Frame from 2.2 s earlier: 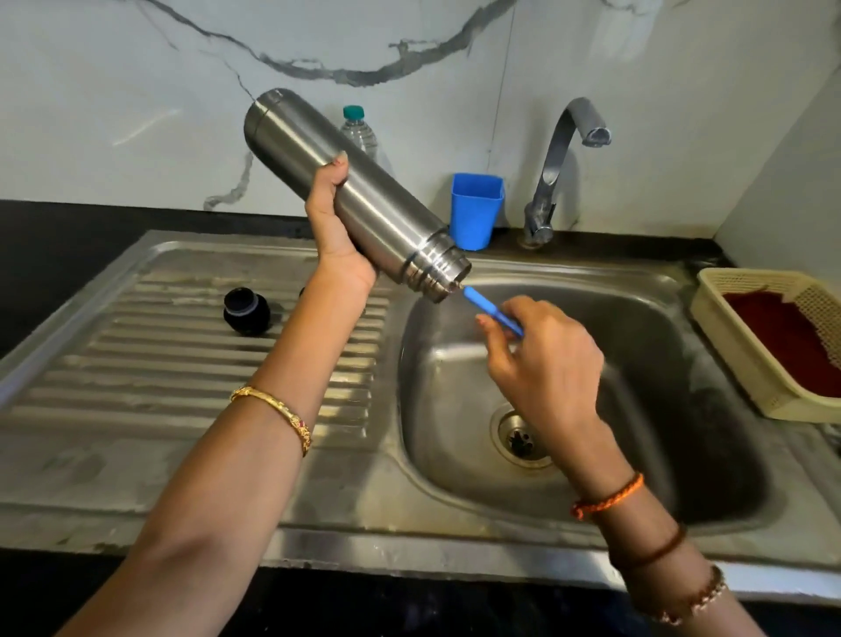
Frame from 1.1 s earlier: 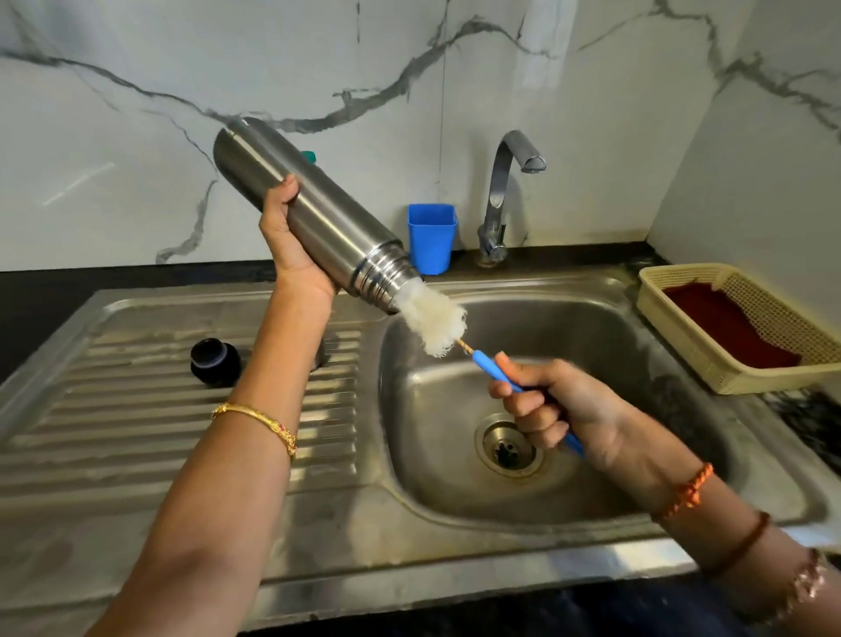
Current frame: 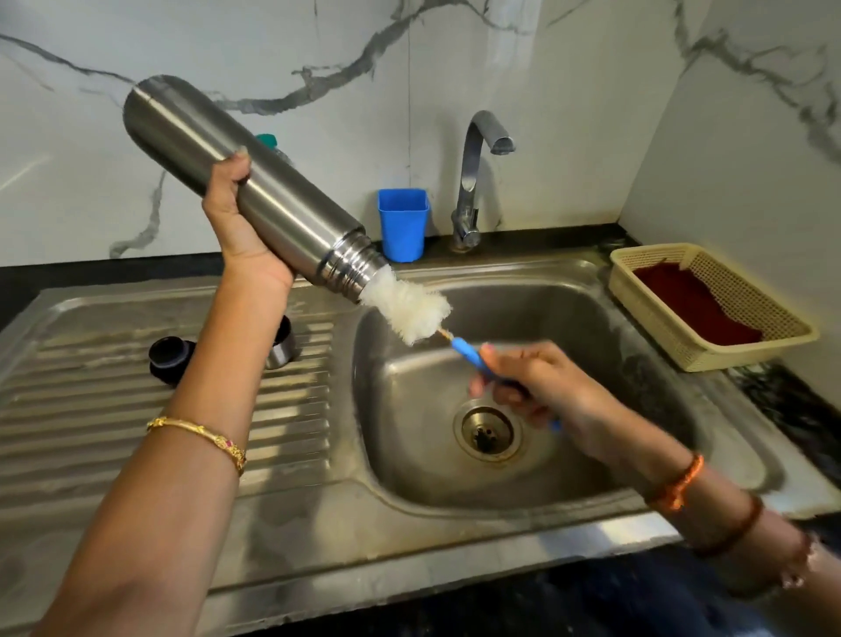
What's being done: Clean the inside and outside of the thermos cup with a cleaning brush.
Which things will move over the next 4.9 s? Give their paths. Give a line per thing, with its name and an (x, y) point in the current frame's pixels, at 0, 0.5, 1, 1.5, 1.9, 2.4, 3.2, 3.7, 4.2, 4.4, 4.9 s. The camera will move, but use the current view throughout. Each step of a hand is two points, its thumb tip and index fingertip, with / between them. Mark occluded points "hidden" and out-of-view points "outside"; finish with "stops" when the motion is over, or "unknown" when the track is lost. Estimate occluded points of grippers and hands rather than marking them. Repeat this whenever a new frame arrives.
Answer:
stainless steel thermos: (255, 188) (270, 203) (256, 177) (260, 163) (263, 159) (249, 169) (228, 169) (237, 150) (242, 171) (242, 159) (241, 142)
blue and white bottle brush: (407, 306) (424, 333) (423, 325) (422, 327) (428, 339) (429, 330) (434, 328) (455, 306) (432, 342) (444, 344) (447, 334)
left hand: (259, 158)/(281, 159) (269, 168)/(291, 172) (256, 135)/(280, 151) (272, 130)/(292, 142) (277, 122)/(295, 139) (252, 132)/(280, 149) (233, 139)/(258, 148) (240, 113)/(267, 134) (228, 133)/(262, 138) (243, 123)/(266, 138) (255, 102)/(269, 124)
right hand: (477, 340)/(477, 381) (471, 371)/(496, 427) (489, 384)/(509, 429) (491, 389)/(496, 427) (501, 405)/(495, 433) (486, 378)/(491, 422) (488, 358)/(506, 411) (529, 368)/(548, 406) (495, 390)/(539, 448) (510, 389)/(547, 444) (508, 374)/(525, 432)

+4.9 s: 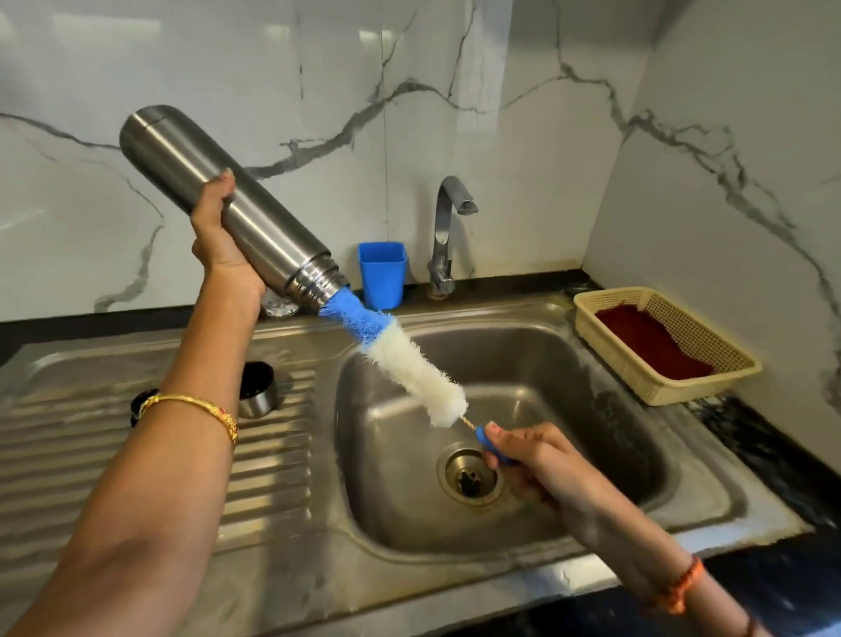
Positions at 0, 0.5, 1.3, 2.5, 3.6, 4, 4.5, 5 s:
stainless steel thermos: (233, 209) (225, 259) (232, 396) (216, 407) (210, 415) (216, 410) stops
blue and white bottle brush: (420, 377) (460, 349) (355, 328) (309, 438) (280, 466) (305, 463) (312, 456) (307, 478)
left hand: (246, 177)/(258, 192) (202, 210)/(234, 245) (167, 402)/(258, 396) (262, 433)/(203, 376) (254, 443)/(196, 383) (251, 445)/(187, 394) (249, 442)/(185, 403) (253, 446)/(187, 407)
right hand: (478, 413)/(495, 468) (506, 411)/(493, 447) (415, 403)/(390, 421) (338, 539)/(327, 601) (332, 547)/(311, 560) (346, 552)/(329, 564) (350, 547)/(319, 573) (356, 563)/(313, 594)

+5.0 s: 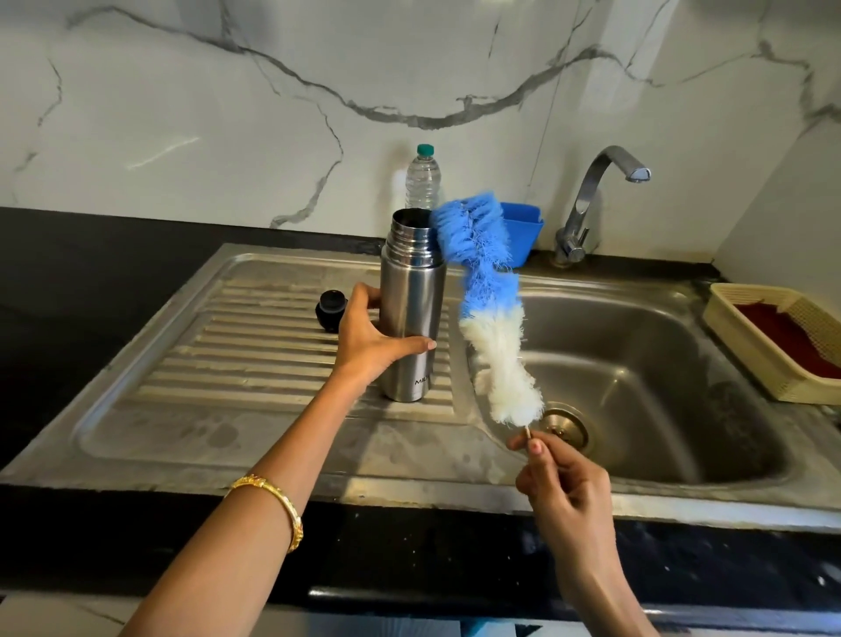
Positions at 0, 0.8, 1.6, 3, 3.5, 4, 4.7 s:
stainless steel thermos: (411, 307) (412, 304) (390, 304) (497, 242) (517, 186) (494, 205) (483, 217)
blue and white bottle brush: (502, 364) (512, 374) (487, 347) (625, 265) (594, 206) (576, 203) (575, 218)
left hand: (434, 342)/(387, 302) (430, 340)/(385, 301) (426, 327)/(374, 276) (528, 257)/(501, 217) (529, 208)/(526, 188) (521, 173)/(494, 177) (501, 167)/(497, 193)
right hand: (532, 434)/(505, 443) (545, 443)/(520, 447) (521, 415)/(498, 418) (641, 327)/(632, 340) (618, 276)/(598, 275) (604, 271)/(589, 261) (594, 285)/(578, 281)

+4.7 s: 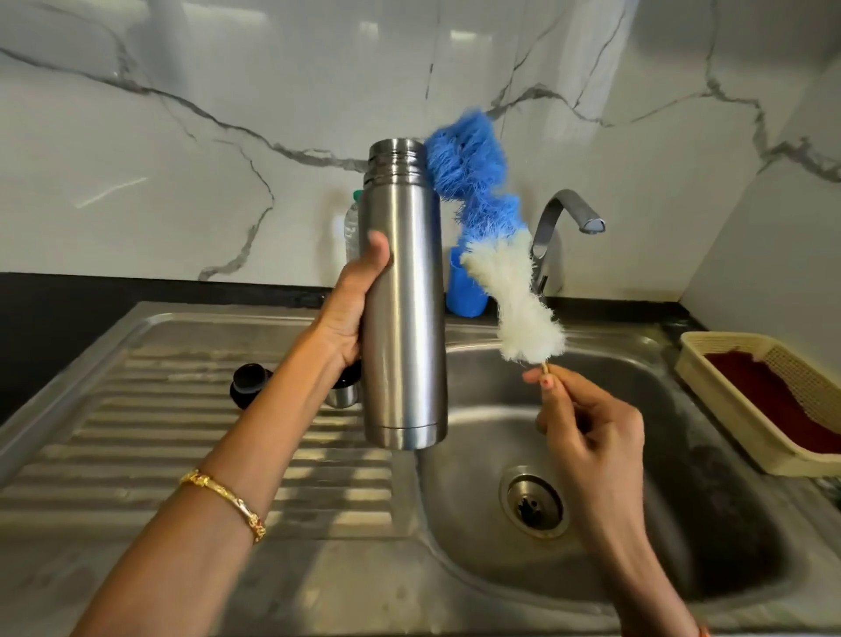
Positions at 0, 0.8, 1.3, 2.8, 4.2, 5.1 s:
stainless steel thermos: (402, 294) (412, 297) (417, 306) (400, 304) (383, 420) (211, 518)
blue and white bottle brush: (514, 296) (502, 323) (523, 317) (508, 324) (496, 452) (374, 608)
left hand: (406, 244)/(427, 257) (441, 289)/(423, 251) (444, 302)/(433, 263) (419, 275)/(420, 256) (434, 398)/(355, 327) (213, 487)/(194, 418)
right hand: (543, 377)/(521, 377) (533, 391)/(514, 384) (545, 397)/(522, 396) (533, 402)/(506, 402) (533, 540)/(514, 545) outside

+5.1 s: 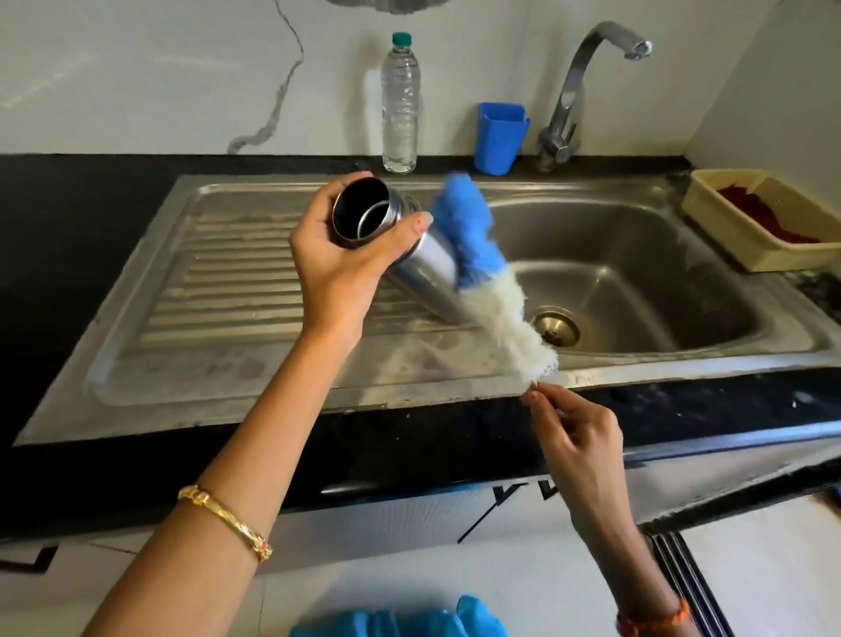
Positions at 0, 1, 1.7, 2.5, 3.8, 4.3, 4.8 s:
stainless steel thermos: (409, 252) (409, 283) (395, 287) (409, 283) (373, 301) (387, 298) (384, 297)
blue and white bottle brush: (507, 326) (436, 249) (447, 263) (488, 279) (415, 272) (475, 295) (480, 298)
left hand: (423, 216)/(378, 186) (405, 253)/(376, 225) (376, 263)/(352, 233) (382, 214)/(343, 221) (309, 235)/(267, 222) (371, 236)/(282, 217) (315, 225)/(310, 229)
right hand: (523, 388)/(512, 398) (472, 330)/(450, 344) (465, 330)/(447, 345) (502, 331)/(485, 331) (439, 344)/(420, 348) (485, 348)/(465, 354) (493, 351)/(476, 360)

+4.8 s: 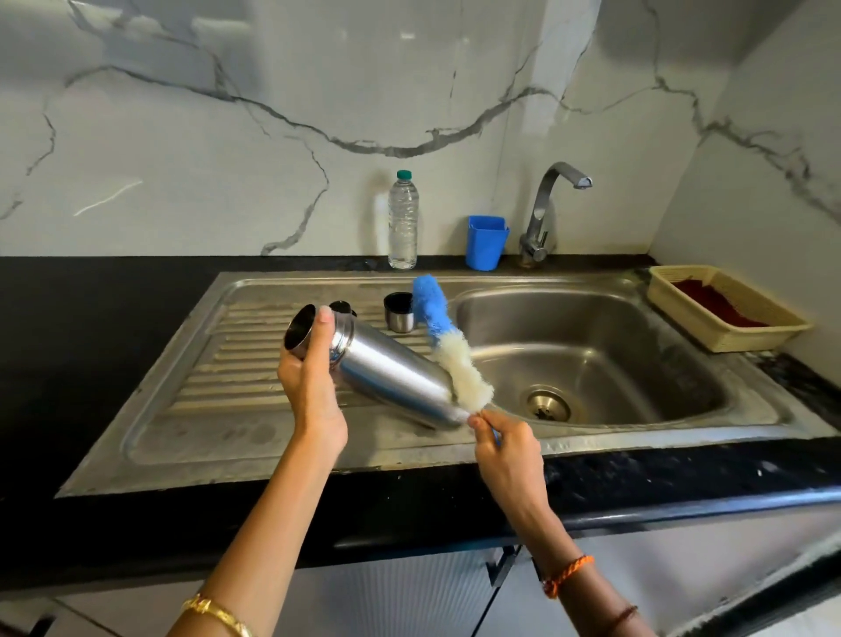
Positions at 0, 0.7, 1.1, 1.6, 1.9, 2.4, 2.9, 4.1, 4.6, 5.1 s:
stainless steel thermos: (378, 366) (389, 357) (382, 357) (374, 358) (384, 357) (376, 367) (362, 374) (344, 376) (346, 370) (358, 368)
blue and white bottle brush: (461, 370) (421, 327) (425, 338) (400, 324) (456, 368) (456, 374) (453, 375) (383, 334) (389, 334) (417, 345)
left hand: (329, 312)/(325, 315) (377, 291)/(354, 294) (374, 300)/(340, 294) (352, 310)/(335, 298) (350, 305)/(324, 300) (352, 318)/(328, 306) (326, 324)/(309, 318) (312, 344)/(301, 324) (322, 338)/(294, 317) (333, 351)/(316, 305)
right hand: (473, 416)/(459, 425) (438, 388)/(423, 387) (439, 391)/(422, 401) (414, 383)/(399, 387) (465, 412)/(450, 429) (465, 419)/(451, 445) (464, 422)/(451, 432) (416, 389)/(407, 402) (424, 389)/(417, 404) (448, 399)/(442, 415)

